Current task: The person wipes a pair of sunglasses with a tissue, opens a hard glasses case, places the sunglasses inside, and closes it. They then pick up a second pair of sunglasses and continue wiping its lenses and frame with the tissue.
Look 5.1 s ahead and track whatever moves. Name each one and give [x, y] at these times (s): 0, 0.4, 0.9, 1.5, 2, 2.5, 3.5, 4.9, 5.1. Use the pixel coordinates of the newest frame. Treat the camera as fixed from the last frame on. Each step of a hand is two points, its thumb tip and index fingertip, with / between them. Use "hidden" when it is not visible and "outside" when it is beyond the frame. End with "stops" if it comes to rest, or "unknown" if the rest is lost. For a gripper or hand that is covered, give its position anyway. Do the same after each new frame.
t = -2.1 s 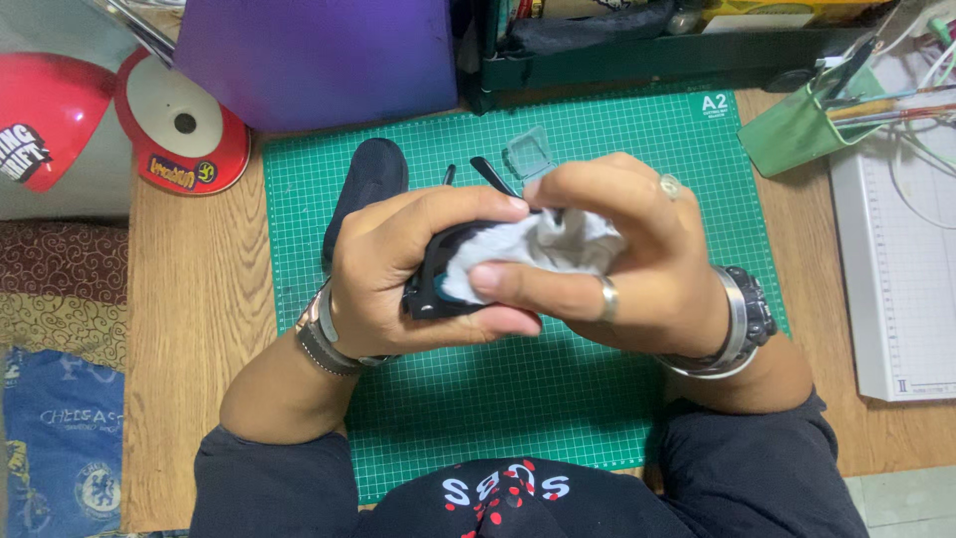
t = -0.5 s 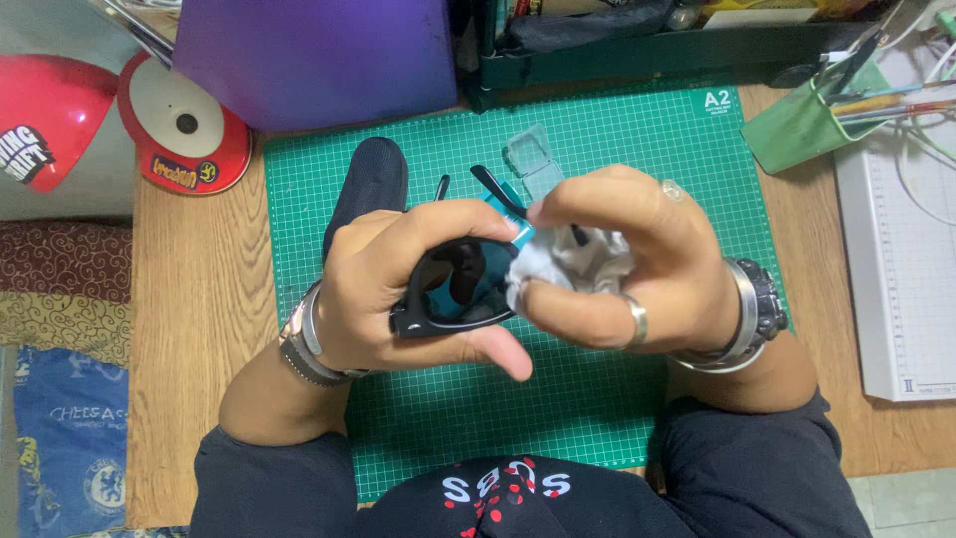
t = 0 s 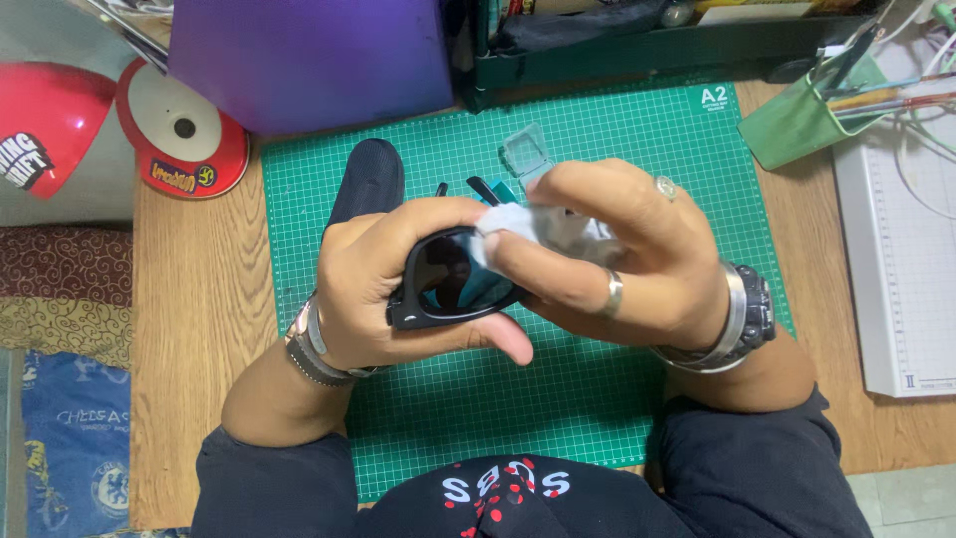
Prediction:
black sunglasses: [478, 284] [461, 285] [457, 284] [467, 276] [485, 296] [476, 281] [492, 308] stops
white tissue: [535, 232] [532, 271] [523, 269] [527, 242] [534, 244] [546, 206] [606, 279] [582, 268] [606, 295]
left hand: [516, 349]/[483, 219] [535, 342]/[501, 227] [532, 325]/[504, 221] [532, 322]/[496, 220] [521, 350]/[474, 240] [473, 344]/[422, 215] [481, 371]/[431, 236] [491, 360]/[443, 249] [477, 357]/[436, 239]
right hand: [507, 265]/[481, 251] [499, 314]/[512, 225] [490, 318]/[491, 235] [482, 285]/[496, 259] [506, 266]/[527, 254] [537, 238]/[539, 221] [537, 286]/[580, 303] [512, 293]/[539, 307] [530, 285]/[577, 302]

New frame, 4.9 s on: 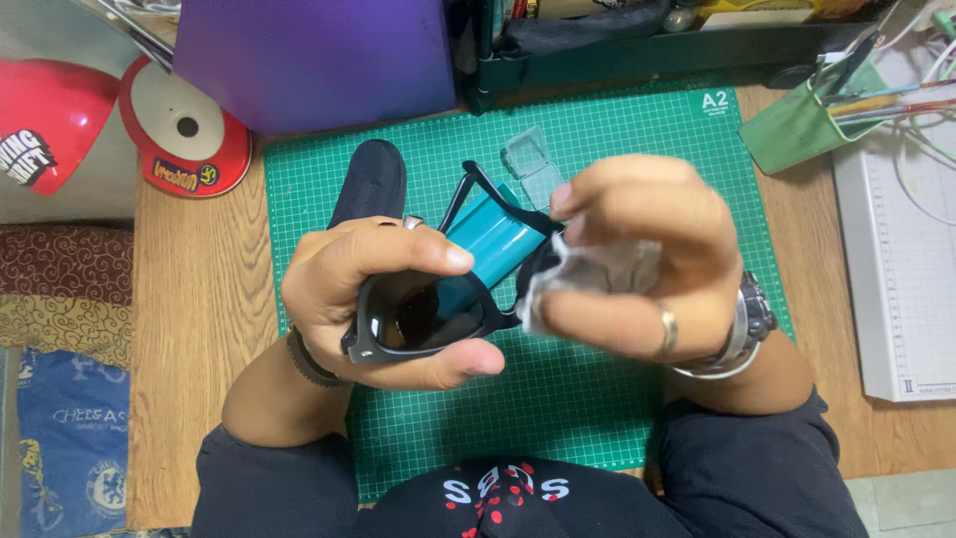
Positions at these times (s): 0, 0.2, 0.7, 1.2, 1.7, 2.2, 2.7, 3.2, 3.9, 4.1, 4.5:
black sunglasses: [493, 314] [496, 313] [496, 311] [484, 294] [498, 306] [504, 295] [503, 280] [502, 279] [490, 291] [494, 302] [505, 268]
white tissue: [586, 269] [609, 296] [557, 250] [522, 224] [583, 230] [605, 207] [608, 193] [590, 215] [583, 222] [561, 274] [598, 184]
left hand: [494, 360]/[447, 249] [480, 356]/[441, 239] [491, 357]/[440, 249] [478, 329]/[435, 229] [493, 341]/[451, 241] [503, 333]/[457, 232] [499, 326]/[449, 226] [494, 312]/[449, 216] [488, 319]/[453, 228] [490, 329]/[454, 234] [493, 302]/[449, 205]
right hand: [516, 294]/[543, 307] [533, 285]/[581, 302] [542, 234]/[557, 244] [562, 256]/[542, 247] [547, 296]/[534, 307] [556, 263]/[546, 273] [569, 232]/[561, 224] [563, 231]/[560, 233] [522, 261]/[553, 268] [518, 285]/[555, 297] [584, 179]/[617, 211]

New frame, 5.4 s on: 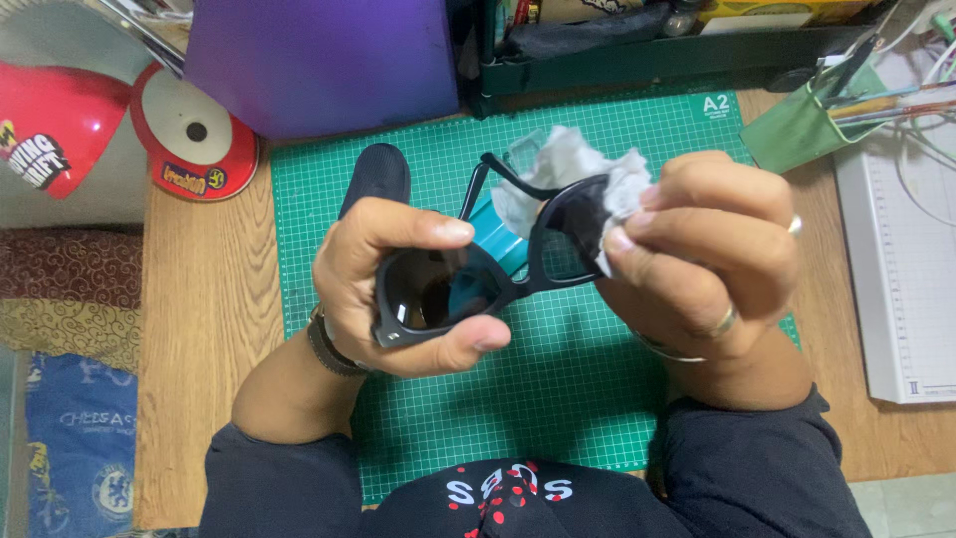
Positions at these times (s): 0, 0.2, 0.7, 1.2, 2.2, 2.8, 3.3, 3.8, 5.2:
black sunglasses: [517, 288] [555, 258] [584, 204] [528, 104] [524, 115] [490, 88] [445, 35] [480, 34] [484, 193]
white tissue: [590, 172] [652, 159] [696, 108] [537, 143] [529, 143] [519, 228] [489, 100] [469, 166] [543, 113]
left hand: [498, 344]/[452, 228] [479, 395]/[481, 206] [508, 229]/[537, 223] [496, 229]/[507, 188] [527, 258]/[502, 222] [487, 223]/[488, 201] [514, 233]/[500, 209] [516, 256]/[499, 207] [542, 235]/[469, 122]
right hand: [602, 211]/[617, 245] [645, 169]/[645, 199] [664, 83]/[736, 42] [538, 217]/[565, 161] [485, 240]/[506, 165] [532, 218]/[534, 151] [502, 268]/[509, 192] [494, 247]/[476, 229] [528, 178]/[517, 157]

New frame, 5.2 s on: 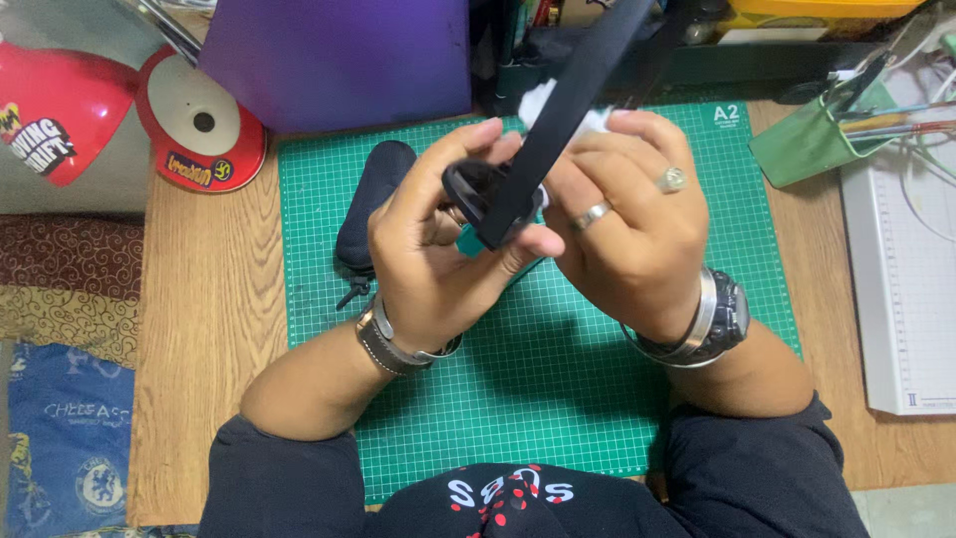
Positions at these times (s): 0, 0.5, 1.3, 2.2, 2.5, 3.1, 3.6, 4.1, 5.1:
black sunglasses: [505, 194] [542, 175] [545, 167] [527, 233] [506, 234] [493, 261] [487, 171] [490, 189] [456, 155]
white tissue: [568, 117] [617, 136] [624, 187] [518, 193] [512, 168] [540, 210] [639, 153] [570, 119] [667, 91]
left hand: [561, 239]/[493, 123] [531, 236]/[504, 146] [543, 207]/[514, 114] [528, 229]/[523, 174] [541, 245]/[536, 203] [522, 250]/[524, 169] [450, 212]/[447, 99] [458, 248]/[456, 138] [436, 172]/[420, 106]
right hand: [548, 181]/[540, 160] [576, 181]/[571, 192] [623, 200]/[642, 226] [522, 365]/[513, 246] [511, 340]/[508, 201] [510, 343]/[526, 260] [627, 226]/[618, 221] [556, 194]/[527, 194] [744, 163]/[651, 77]

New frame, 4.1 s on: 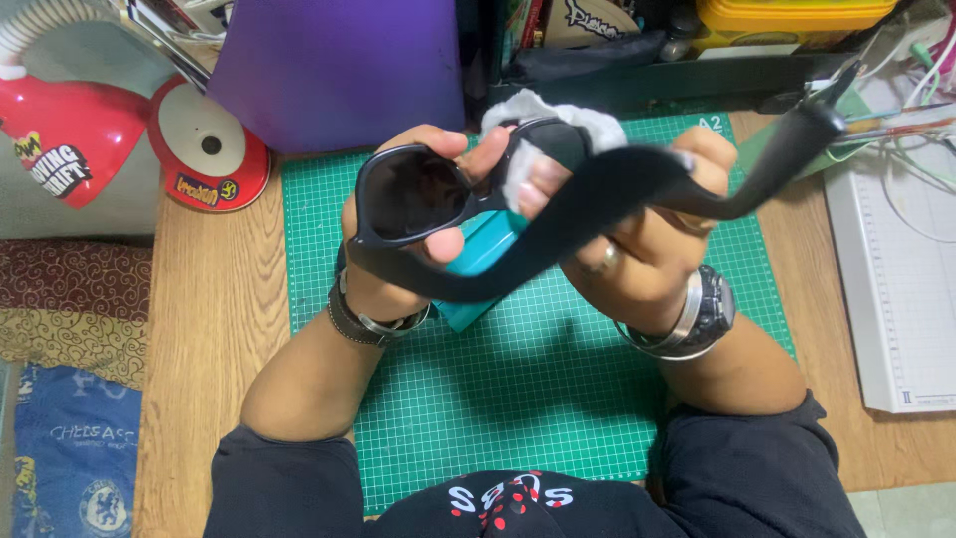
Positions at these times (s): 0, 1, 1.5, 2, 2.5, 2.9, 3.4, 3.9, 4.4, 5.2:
black sunglasses: [481, 199] [449, 168] [454, 203] [524, 237] [694, 101] [493, 252] [496, 246] [534, 255] [510, 210] [454, 219]
white tissue: [553, 131] [640, 104] [564, 100] [741, 28] [551, 216] [748, 27] [548, 120] [780, 51] [541, 230] [615, 160]
left hand: [451, 254]/[449, 152] [429, 184]/[414, 124] [520, 207]/[440, 156] [543, 219]/[499, 173] [551, 247]/[521, 191] [532, 253]/[472, 191] [532, 218]/[458, 198] [548, 259]/[515, 188] [553, 253]/[523, 197] [507, 253]/[439, 155]
right hand: [543, 202]/[515, 202] [713, 168]/[627, 91] [556, 148]/[557, 137] [750, 41]/[758, 50] [587, 196]/[588, 190] [765, 14]/[759, 1] [540, 159]/[538, 160] outside/[821, 12] [581, 209]/[569, 207] [572, 188]/[564, 157]

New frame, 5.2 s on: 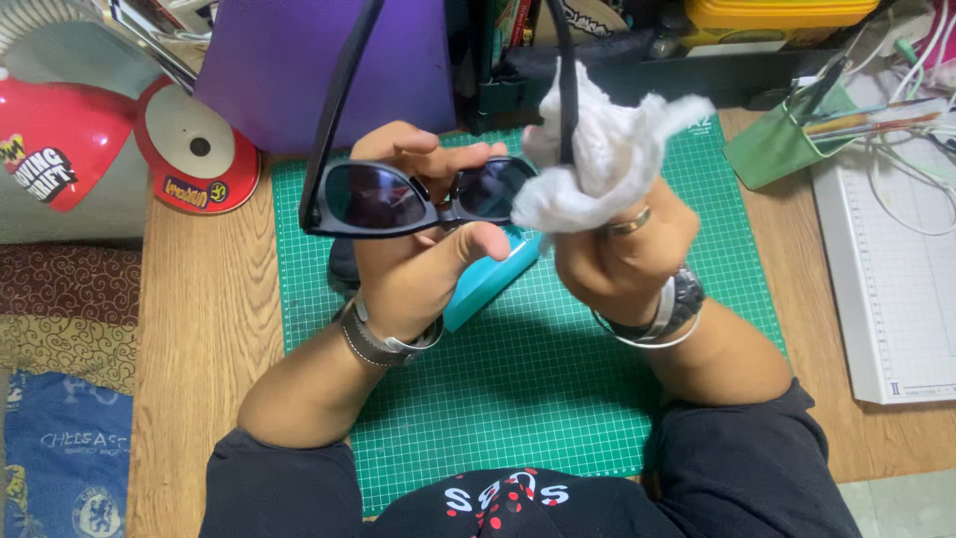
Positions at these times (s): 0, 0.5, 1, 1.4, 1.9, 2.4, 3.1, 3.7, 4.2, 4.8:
black sunglasses: [445, 218] [436, 226] [488, 183] [472, 173] [409, 166] [472, 194] [506, 193] [513, 195] [539, 195] [541, 194]
white tissue: [605, 157] [492, 211] [536, 158] [513, 169] [497, 167] [543, 192] [520, 237] [539, 216] [543, 225] [548, 221]
left hand: [499, 252]/[429, 154] [496, 206]/[440, 153] [464, 212]/[485, 187] [470, 208]/[489, 176] [395, 167]/[410, 111] [525, 252]/[525, 221] [512, 269]/[530, 253] [527, 257]/[540, 242] [527, 265]/[545, 245] [526, 273]/[536, 259]
right hand: [563, 185]/[555, 154] [499, 207]/[491, 186] [521, 233]/[513, 207] [504, 230]/[486, 197] [560, 161]/[536, 151] [506, 229]/[614, 183] [535, 209]/[563, 109] [566, 188]/[568, 122] [565, 195]/[564, 115] [537, 217]/[563, 104]

